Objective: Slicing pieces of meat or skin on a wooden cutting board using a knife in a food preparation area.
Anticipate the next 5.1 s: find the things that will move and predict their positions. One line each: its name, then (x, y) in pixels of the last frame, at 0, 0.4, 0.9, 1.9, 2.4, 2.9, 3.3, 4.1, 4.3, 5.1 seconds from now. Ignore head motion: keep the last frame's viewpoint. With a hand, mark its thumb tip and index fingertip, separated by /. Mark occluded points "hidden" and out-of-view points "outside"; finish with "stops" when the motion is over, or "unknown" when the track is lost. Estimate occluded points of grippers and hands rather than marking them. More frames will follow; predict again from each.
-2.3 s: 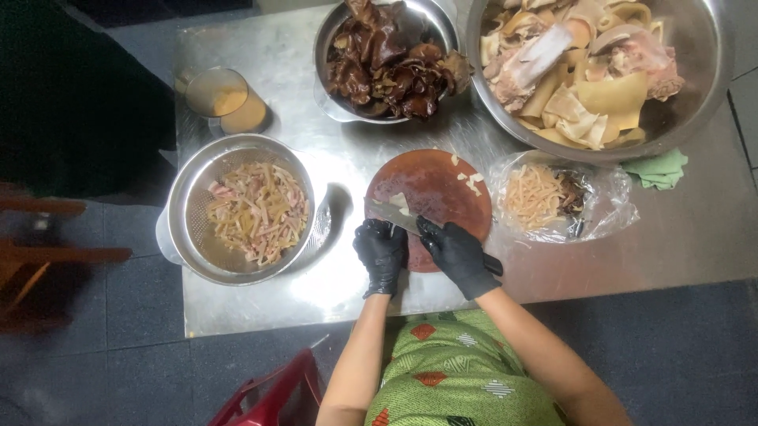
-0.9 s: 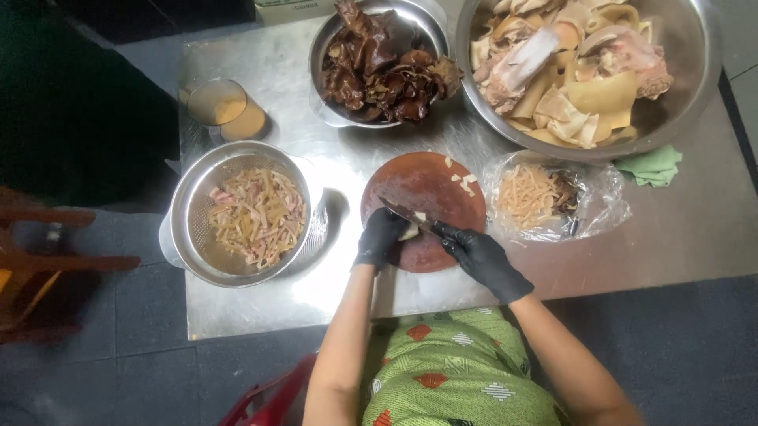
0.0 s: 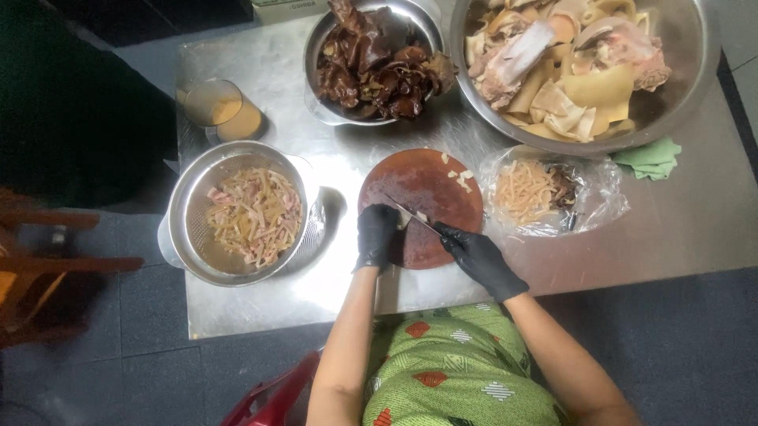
kitchen knife with black handle: (431, 227) (427, 229) (426, 224) (481, 207) (469, 232) (484, 198) (487, 216) (468, 224) (445, 223) (434, 239)
left hand: (397, 214)/(395, 215) (405, 217)/(396, 216) (408, 218)/(401, 218) (443, 212)/(460, 185) (403, 177)/(403, 154) (397, 229)/(386, 228) (446, 172)/(441, 177) (218, 211)/(215, 195) (284, 219)/(288, 209) (407, 217)/(400, 215)
right hand: (440, 241)/(435, 231) (432, 238)/(429, 229) (435, 234)/(428, 224) (480, 221)/(479, 204) (481, 246)/(475, 238) (491, 210)/(487, 205) (502, 231)/(496, 222) (480, 241)/(476, 232) (454, 234)/(452, 231) (444, 258)/(442, 247)

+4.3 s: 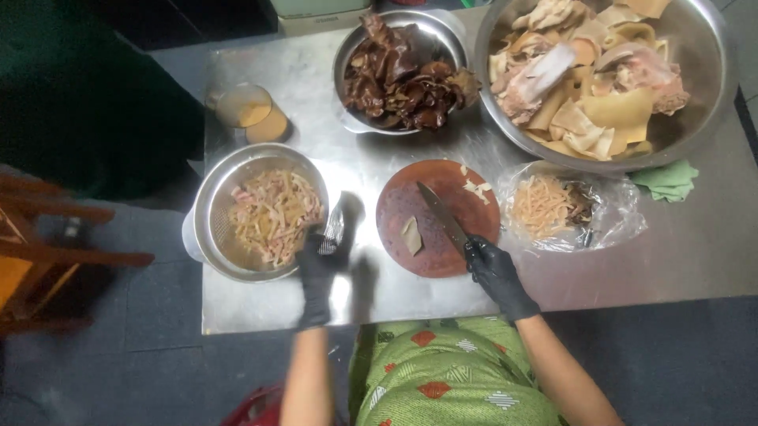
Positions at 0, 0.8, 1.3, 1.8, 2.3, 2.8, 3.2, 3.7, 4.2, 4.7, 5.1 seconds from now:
kitchen knife with black handle: (458, 237) (446, 252) (441, 251) (441, 244) (452, 245) (494, 214) (493, 207) (486, 209) (463, 232) (446, 223) (446, 221)
flat piece of pale pork skin: (411, 234) (417, 230) (419, 232) (422, 233) (431, 242) (421, 225) (419, 226) (415, 219) (431, 222) (434, 225) (423, 229)
left hand: (302, 225)/(305, 216) (421, 229)/(413, 226) (417, 234)/(414, 233) (422, 241)/(418, 234) (432, 252)/(429, 246) (424, 221)/(418, 213) (423, 222)/(416, 215) (417, 221)/(412, 212) (433, 235)/(427, 215) (429, 216)/(423, 219) (420, 244)/(407, 224)
right hand: (467, 248)/(464, 245) (456, 271)/(453, 260) (454, 269)/(449, 258) (449, 264)/(448, 254) (464, 264)/(465, 259) (495, 232)/(491, 220) (498, 220)/(490, 206) (482, 233)/(482, 220) (462, 250)/(463, 232) (445, 236)/(444, 221) (445, 237)/(449, 221)

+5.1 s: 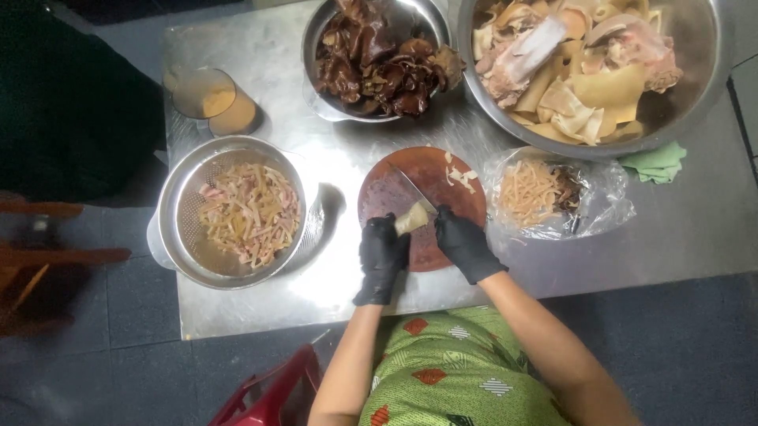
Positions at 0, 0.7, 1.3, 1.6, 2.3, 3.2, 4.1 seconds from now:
flat piece of pale pork skin: (411, 218) (427, 209) (426, 211) (425, 210) (423, 210) (417, 207) (416, 208)
left hand: (408, 233)/(394, 213) (430, 212)/(420, 211) (427, 218)/(425, 208) (430, 214)/(427, 207) (432, 225)/(426, 216) (409, 206)/(409, 201) (417, 215)/(413, 208)

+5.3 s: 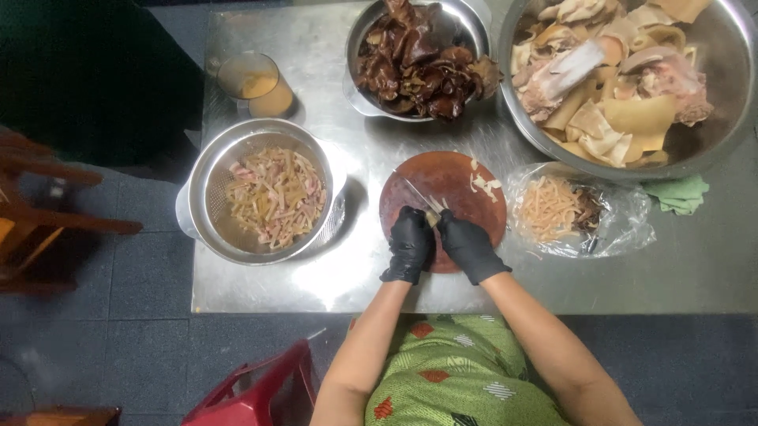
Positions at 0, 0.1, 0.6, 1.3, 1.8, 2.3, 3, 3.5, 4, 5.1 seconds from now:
right hand: (445, 226)/(445, 220) (445, 228)/(445, 218) (442, 226)/(444, 226) (439, 227)/(442, 217) (437, 221)/(437, 218) (442, 232)/(442, 219) (437, 224)/(438, 220) (446, 222)/(445, 229) (439, 229)/(439, 223) (439, 232)/(442, 238)

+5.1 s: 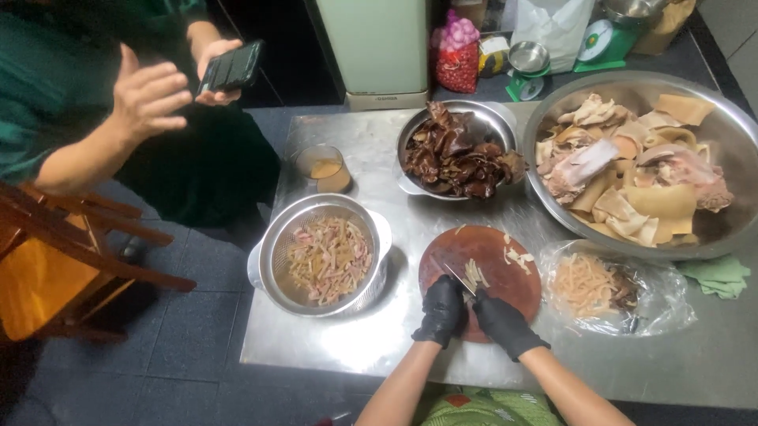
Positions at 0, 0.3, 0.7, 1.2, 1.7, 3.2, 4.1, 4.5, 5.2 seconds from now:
kitchen knife with black handle: (474, 295) (473, 290) (477, 286) (477, 301) (476, 291) (482, 289) (506, 297) (490, 327) (472, 291)
flat piece of pale pork skin: (473, 282) (473, 279) (469, 286) (469, 283) (470, 284) (465, 289) (477, 277) (414, 269) (306, 255)
left hand: (460, 283)/(459, 287) (460, 284)/(461, 284) (450, 287)/(451, 298) (454, 288)/(455, 293) (456, 285)/(458, 288) (459, 282)/(458, 276) (477, 280)/(470, 265) (476, 278)/(468, 259) (315, 250)/(308, 241)
right hand: (473, 302)/(475, 309) (474, 297)/(474, 298) (481, 304)/(484, 299) (480, 316)/(482, 311) (477, 309)/(478, 305) (480, 305)/(476, 295) (502, 307)/(498, 309) (481, 330)/(476, 328) (464, 299)/(468, 298)

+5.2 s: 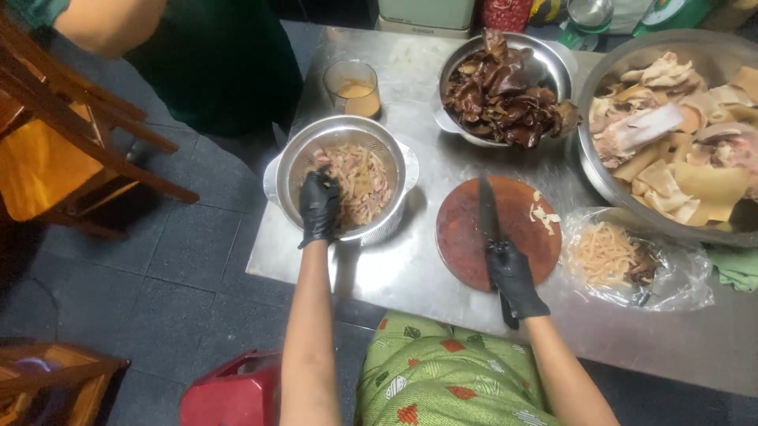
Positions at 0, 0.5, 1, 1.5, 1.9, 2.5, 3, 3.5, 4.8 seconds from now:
kitchen knife with black handle: (493, 240) (506, 244) (509, 252) (487, 258) (485, 255) (485, 248) (478, 245) (493, 256) (530, 258)
left hand: (338, 174)/(332, 164) (351, 174)/(350, 172) (478, 230)/(473, 232) (473, 222)/(473, 211) (477, 224)/(471, 228) (504, 184)/(506, 160) (515, 214)/(517, 187) (475, 211)/(477, 184) (484, 219)/(482, 222)
right hand: (483, 247)/(486, 247) (496, 249)/(496, 258) (503, 258)/(505, 252) (486, 267)/(493, 252) (482, 266)/(490, 256) (488, 269)/(490, 254) (482, 276)/(487, 258) (487, 262)/(487, 258) (522, 258)/(520, 258)

